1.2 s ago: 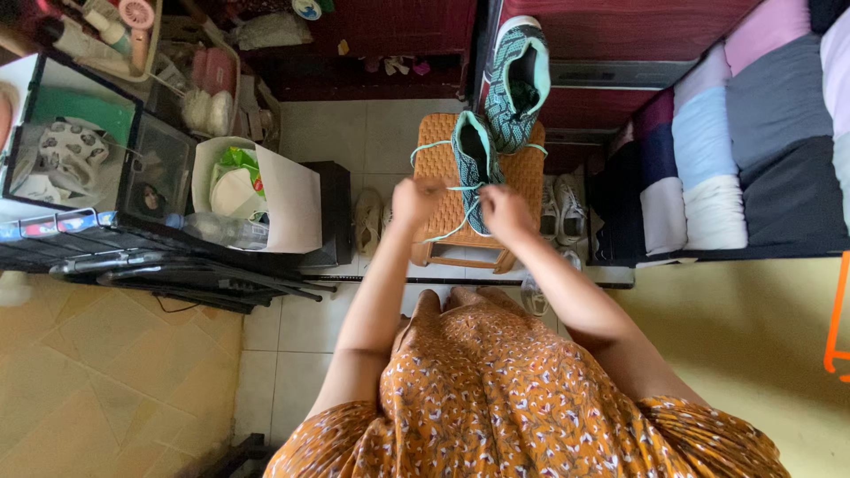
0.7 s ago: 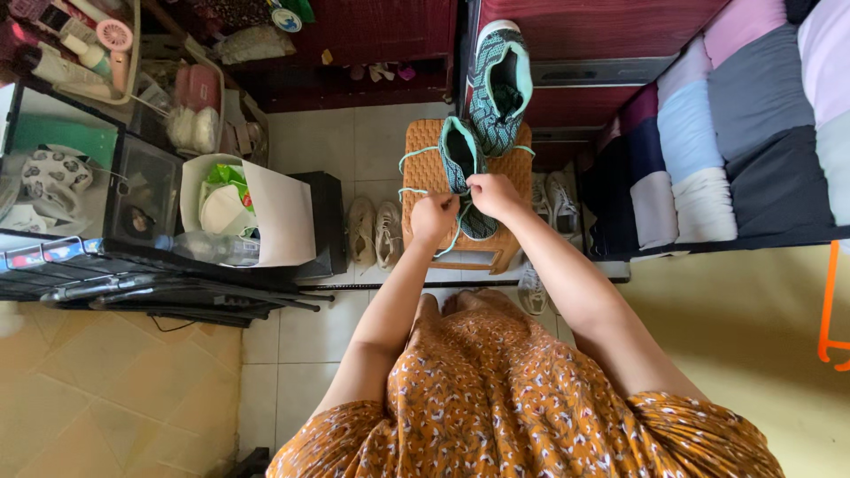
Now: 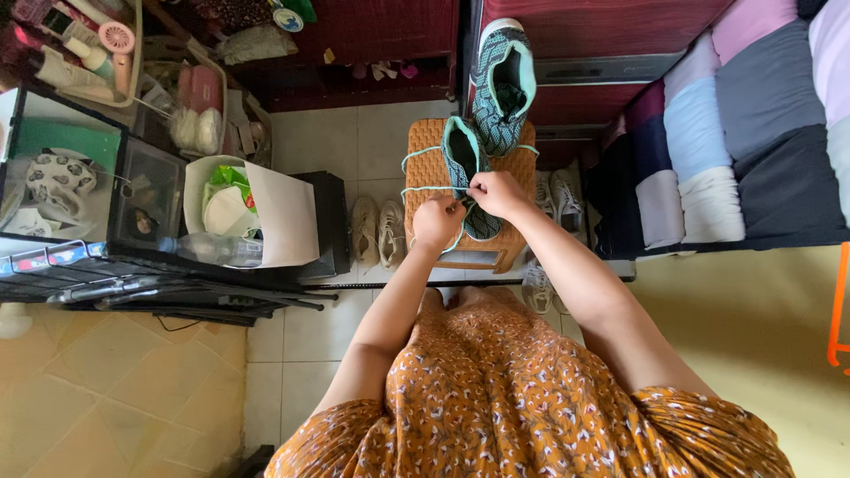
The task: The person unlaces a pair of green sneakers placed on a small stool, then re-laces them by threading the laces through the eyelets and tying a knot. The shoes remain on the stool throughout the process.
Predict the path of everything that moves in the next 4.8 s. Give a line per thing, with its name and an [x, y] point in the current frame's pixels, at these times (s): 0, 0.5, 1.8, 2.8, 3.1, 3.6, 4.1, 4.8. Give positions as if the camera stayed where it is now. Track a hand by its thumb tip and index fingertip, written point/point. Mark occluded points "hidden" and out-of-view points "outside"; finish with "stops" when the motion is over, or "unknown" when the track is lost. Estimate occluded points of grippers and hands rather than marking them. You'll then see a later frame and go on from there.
mint green shoelace: [461, 226] [458, 227] [472, 194] [468, 195] [470, 195] [467, 196] [499, 178] [483, 198]
left hand: [459, 206]/[455, 205] [460, 200]/[456, 200] [448, 183]/[436, 187] [457, 185]/[450, 189] [439, 194]/[434, 197] [413, 199]/[411, 199] [462, 185]/[456, 152] [462, 190]/[464, 181]
right hand: [469, 193]/[472, 192] [473, 189]/[465, 190] [501, 149]/[490, 137] [488, 166]/[490, 168] [514, 178]/[516, 178] [576, 168]/[571, 165] [645, 95]/[632, 99] [481, 191]/[487, 185]

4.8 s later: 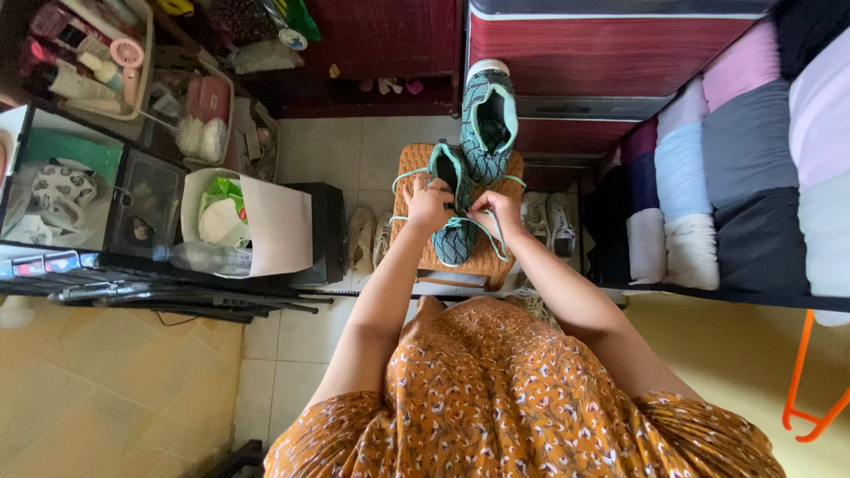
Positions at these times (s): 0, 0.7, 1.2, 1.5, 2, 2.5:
mint green shoelace: [470, 222] [472, 223] [468, 224] [466, 222] [446, 218] [452, 223]
left hand: [449, 214]/[451, 204] [452, 217]/[452, 204] [450, 217]/[453, 204] [450, 211]/[451, 204] [290, 174]/[298, 172] [448, 205]/[446, 205]
right hand: [468, 215]/[474, 210] [471, 213]/[477, 202] [464, 199]/[464, 204] [469, 208]/[453, 191] [481, 201]/[460, 198] [481, 201]/[462, 195]

